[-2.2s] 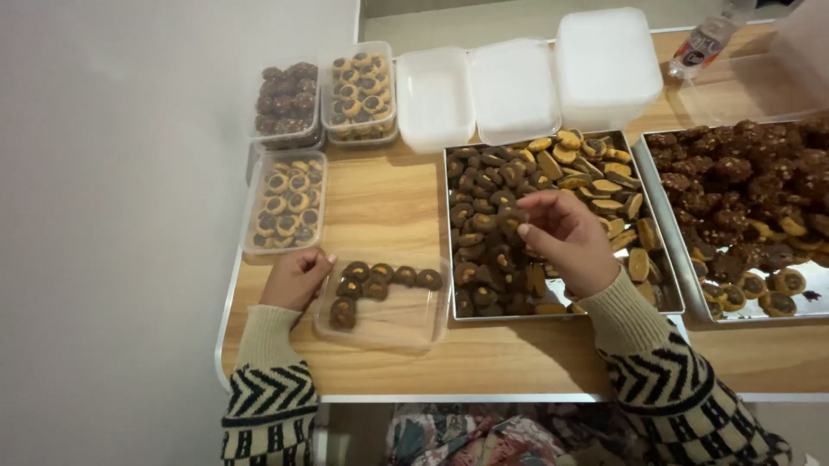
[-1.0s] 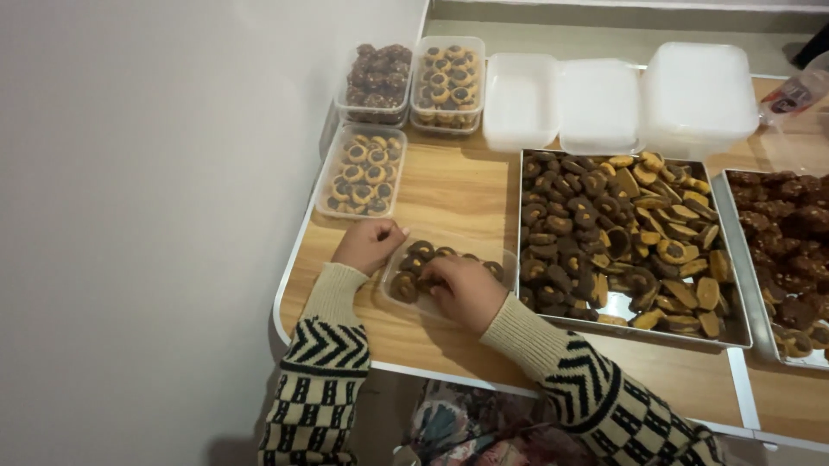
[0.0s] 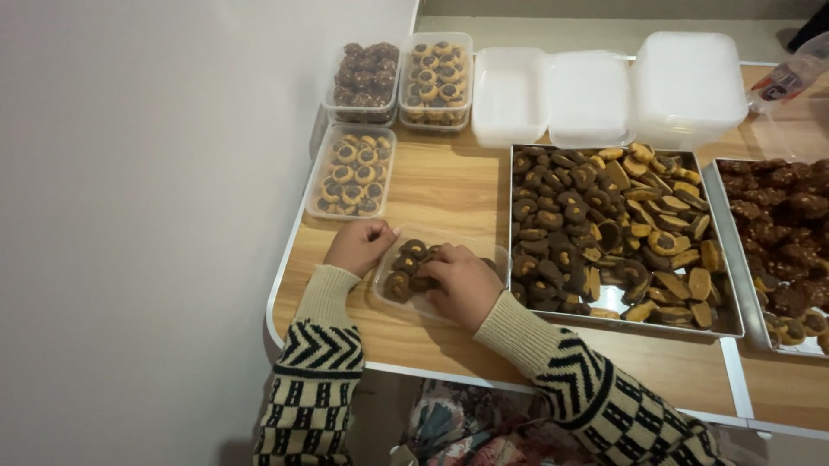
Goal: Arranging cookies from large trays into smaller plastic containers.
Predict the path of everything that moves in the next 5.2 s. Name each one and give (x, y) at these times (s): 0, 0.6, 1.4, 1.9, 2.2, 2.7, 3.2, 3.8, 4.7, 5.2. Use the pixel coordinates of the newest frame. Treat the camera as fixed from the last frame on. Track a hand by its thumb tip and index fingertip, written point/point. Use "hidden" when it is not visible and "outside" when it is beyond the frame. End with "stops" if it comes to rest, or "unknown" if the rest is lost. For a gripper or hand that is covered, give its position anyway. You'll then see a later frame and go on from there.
right hand: (430, 295)/(424, 275) (473, 256)/(454, 236) (651, 211)/(629, 194) (622, 225)/(619, 204) (612, 229)/(608, 200) (613, 226)/(599, 199) (594, 230)/(569, 214) (594, 232)/(581, 212) (584, 246)/(591, 240) (582, 243)/(589, 239)

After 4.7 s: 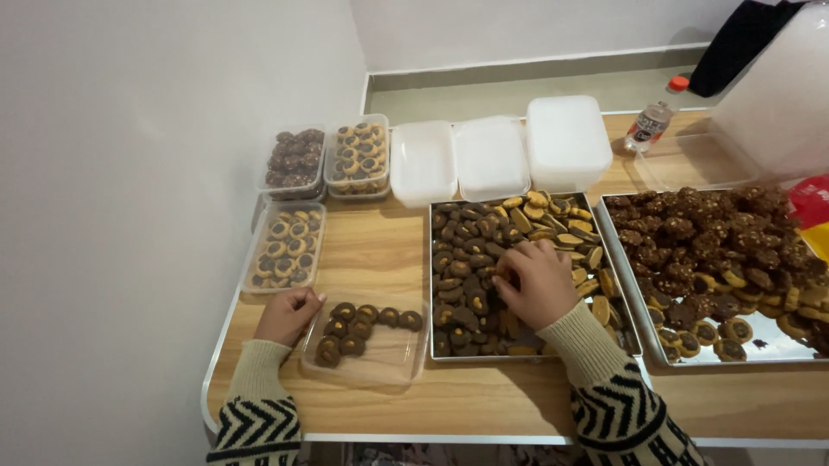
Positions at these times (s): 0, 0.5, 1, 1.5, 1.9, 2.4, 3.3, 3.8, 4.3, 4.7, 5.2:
round chocolate cookie with nut topping: hidden (505, 278) (502, 275) (483, 283) (392, 319) (348, 347) (347, 357) (352, 354) hidden hidden hidden
right hand: (496, 282)/(502, 276) (493, 279)/(500, 275) (492, 284)/(501, 266) (474, 285)/(482, 268) (399, 330)/(390, 300) (358, 363)/(349, 338) (362, 364)/(358, 346) (361, 355)/(361, 341) (361, 356)/(363, 344) stops

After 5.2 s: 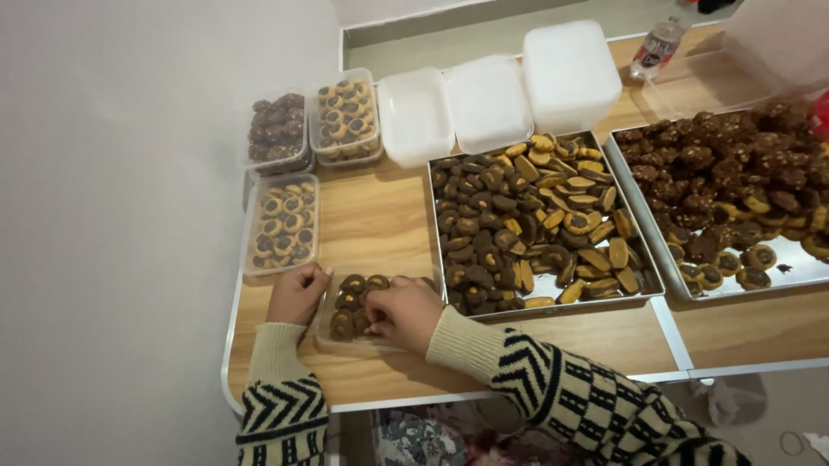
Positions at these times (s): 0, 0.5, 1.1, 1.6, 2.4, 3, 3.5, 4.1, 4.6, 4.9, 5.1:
round chocolate cookie with nut topping: hidden hidden (358, 337) (354, 337) (354, 337) (354, 337) (357, 333) (376, 339) stops
right hand: (375, 329)/(377, 318) (372, 328)/(374, 316) (370, 336)/(372, 324) (388, 340)/(389, 333) (390, 305)/(364, 289) (392, 306)/(365, 295) (367, 342)/(356, 319) (382, 339)/(376, 341) (385, 346)/(359, 301) (372, 333)/(359, 311) (374, 336)/(368, 334)

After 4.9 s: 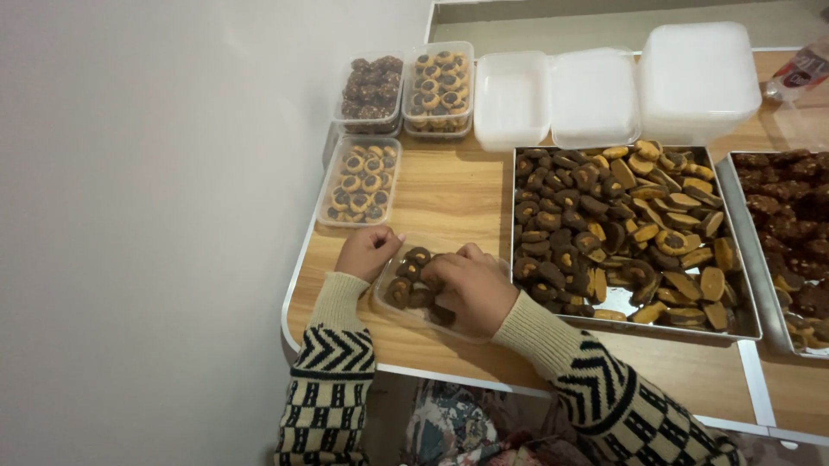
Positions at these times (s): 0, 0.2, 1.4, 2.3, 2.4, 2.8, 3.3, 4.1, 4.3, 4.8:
round chocolate cookie with nut topping: (442, 315) (442, 315) (442, 315) (442, 315) (442, 315) (437, 311) (432, 313) (431, 310) (429, 307) (422, 307)
right hand: (437, 308)/(428, 283) (436, 311)/(431, 308) (463, 272)/(454, 267) (440, 315)/(439, 305) (439, 305)/(438, 300) (439, 324)/(439, 304) (437, 322)/(432, 307) (430, 312)/(430, 308) (426, 317)/(429, 305) (426, 307)/(430, 295)

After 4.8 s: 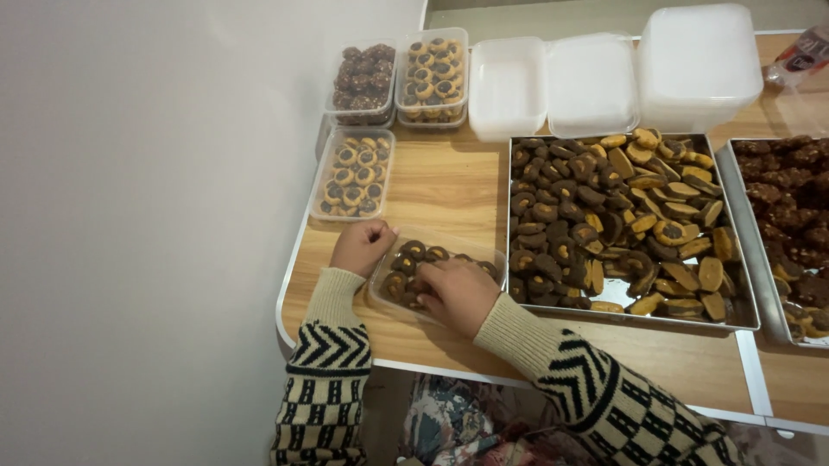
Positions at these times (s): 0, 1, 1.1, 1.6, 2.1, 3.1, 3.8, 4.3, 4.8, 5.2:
left hand: (397, 233)/(386, 248) (394, 235)/(384, 248) (393, 234)/(385, 248) (398, 233)/(393, 244) (392, 235)/(392, 238) (387, 237)/(399, 229) (383, 233)/(390, 214) (366, 164)/(364, 169) (365, 172)/(368, 170) (368, 174)/(371, 172)
right hand: (421, 300)/(426, 288) (457, 268)/(453, 261) (474, 260)/(471, 256) (514, 250)/(507, 245) (563, 238)/(558, 227) (602, 220)/(599, 212) (602, 214)/(599, 208) (587, 234)/(585, 220) (600, 242)/(584, 227) (587, 253)/(583, 228)

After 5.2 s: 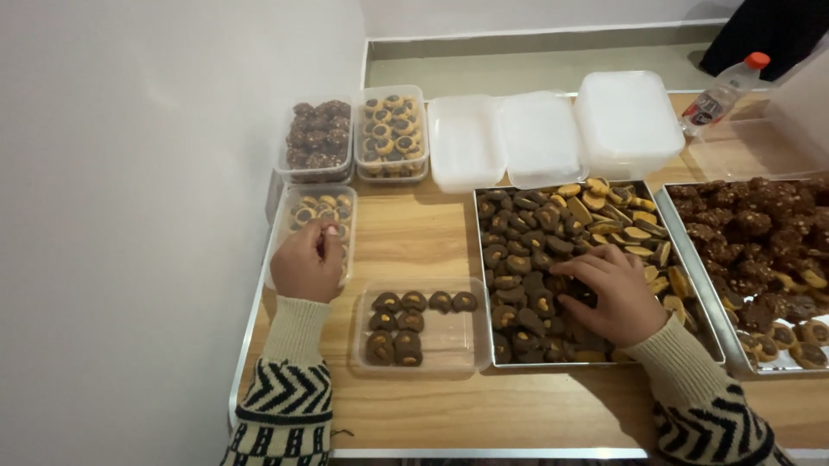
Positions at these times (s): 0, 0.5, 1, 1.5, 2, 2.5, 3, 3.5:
round chocolate cookie with nut topping: (574, 286) (579, 275) (441, 318) (430, 314) stops
right hand: (561, 297)/(554, 273) (565, 279)/(563, 255) (443, 330)/(439, 309) (436, 326)/(436, 313) (440, 327)/(433, 298) (433, 324)/(431, 299) (508, 271)/(506, 254) (540, 318)/(544, 290)

